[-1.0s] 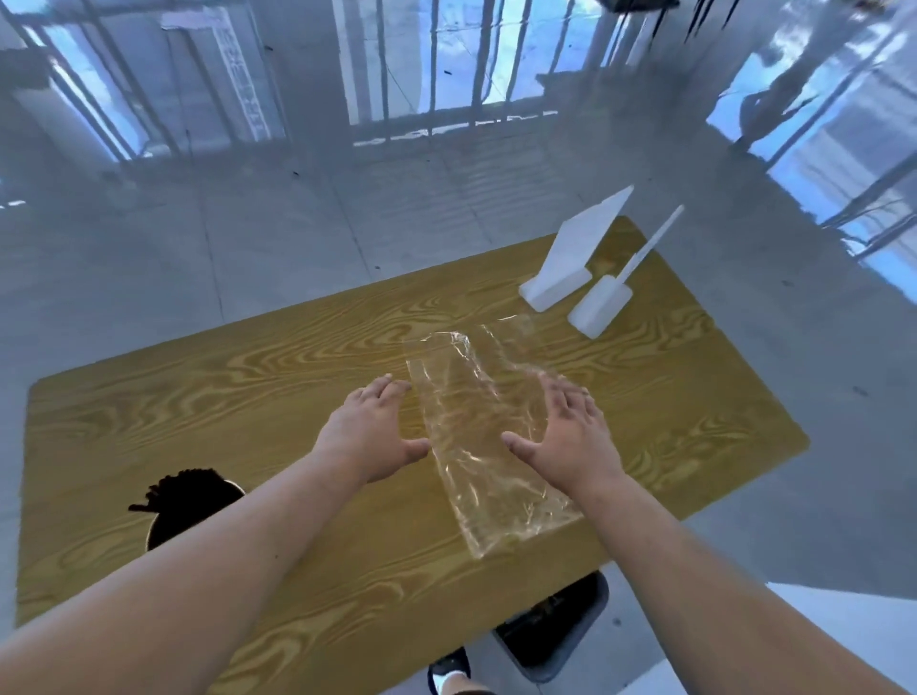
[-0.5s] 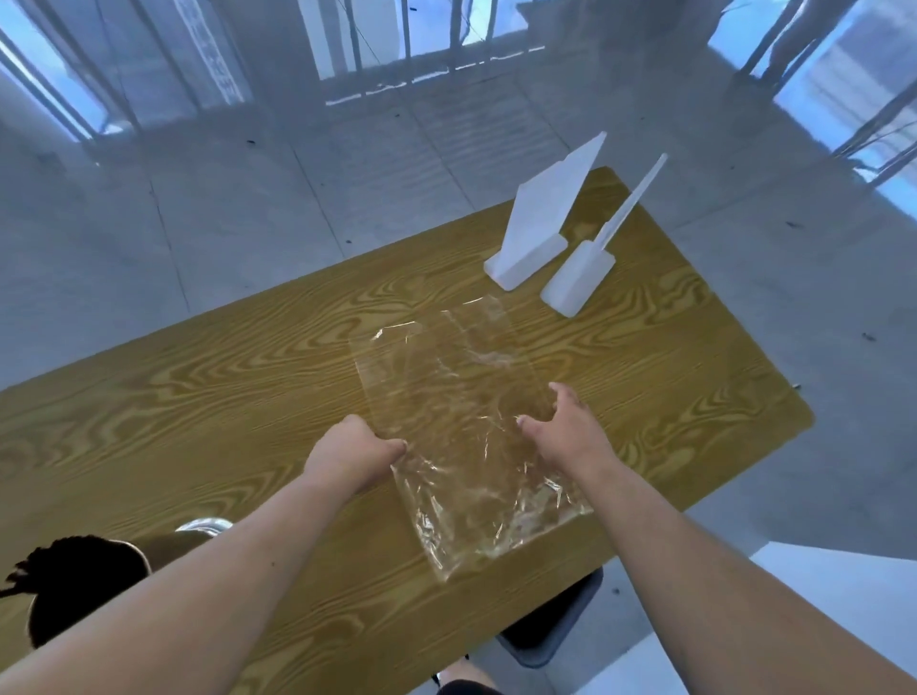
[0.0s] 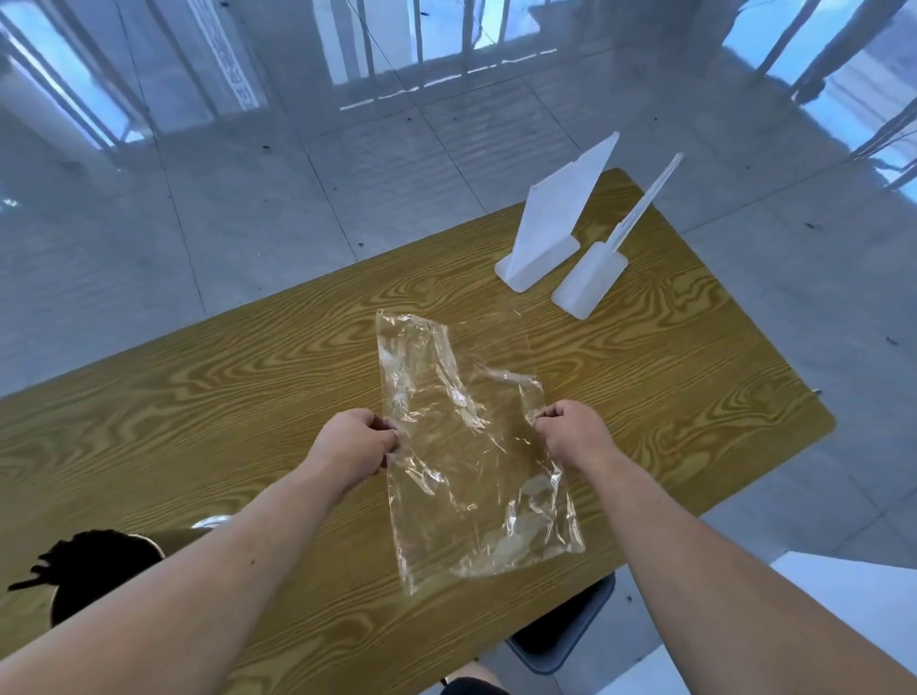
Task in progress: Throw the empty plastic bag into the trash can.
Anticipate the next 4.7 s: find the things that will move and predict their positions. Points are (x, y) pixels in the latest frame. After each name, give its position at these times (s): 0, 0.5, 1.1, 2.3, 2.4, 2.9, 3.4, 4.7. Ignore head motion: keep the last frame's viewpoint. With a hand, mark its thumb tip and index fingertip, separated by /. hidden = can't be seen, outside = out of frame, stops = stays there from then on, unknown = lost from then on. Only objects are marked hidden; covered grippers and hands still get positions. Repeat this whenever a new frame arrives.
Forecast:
clear plastic bag: (470, 444) (424, 455) (307, 499) (621, 652) (681, 563) (847, 634) (857, 691) outside
left hand: (391, 439)/(390, 443) (354, 420)/(354, 420) (144, 470)/(157, 468) (623, 541)/(681, 537) (676, 522)/(695, 402) (785, 564)/(764, 563) (736, 555)/(819, 610) (761, 636)/(806, 598)
right hand: (537, 425)/(538, 430) (507, 455)/(503, 457) (486, 472)/(457, 462) (656, 617)/(651, 603) (709, 587)/(688, 572) (884, 621)/(898, 635) outside outside/(760, 640)

